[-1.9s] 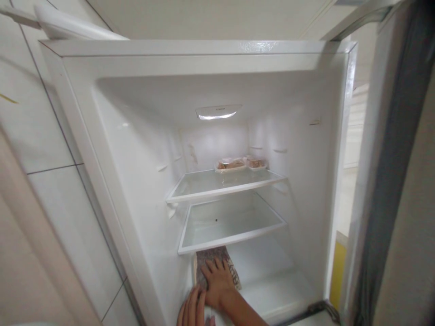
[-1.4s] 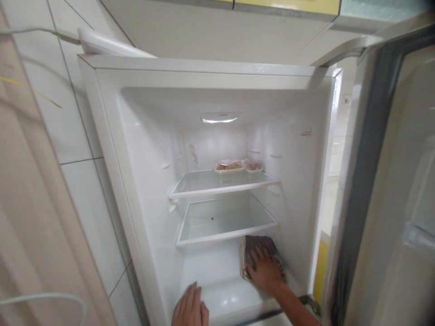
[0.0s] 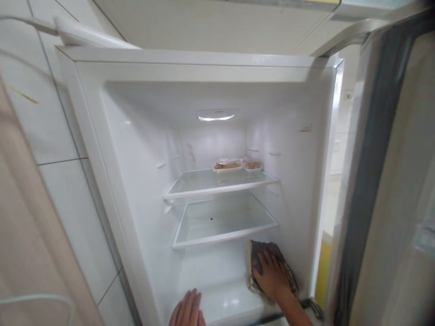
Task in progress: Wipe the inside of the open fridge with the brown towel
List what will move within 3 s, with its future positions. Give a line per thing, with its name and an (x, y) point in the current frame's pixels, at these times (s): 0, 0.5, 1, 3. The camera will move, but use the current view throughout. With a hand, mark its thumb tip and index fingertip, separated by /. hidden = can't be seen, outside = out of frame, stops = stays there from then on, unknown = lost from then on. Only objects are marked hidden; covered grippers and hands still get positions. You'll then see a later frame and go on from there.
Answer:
brown patterned towel: (271, 265) (248, 225) (264, 256) (253, 240)
right hand: (256, 270)/(259, 255) (241, 232)/(242, 221) (253, 258)/(252, 247) (240, 243)/(242, 237)

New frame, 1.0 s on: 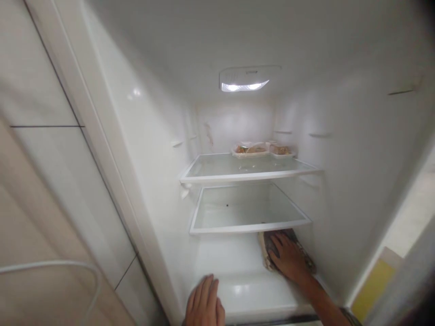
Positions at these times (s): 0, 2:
brown patterned towel: (285, 249) (273, 231)
right hand: (273, 250)/(271, 238) (258, 232)/(260, 227)

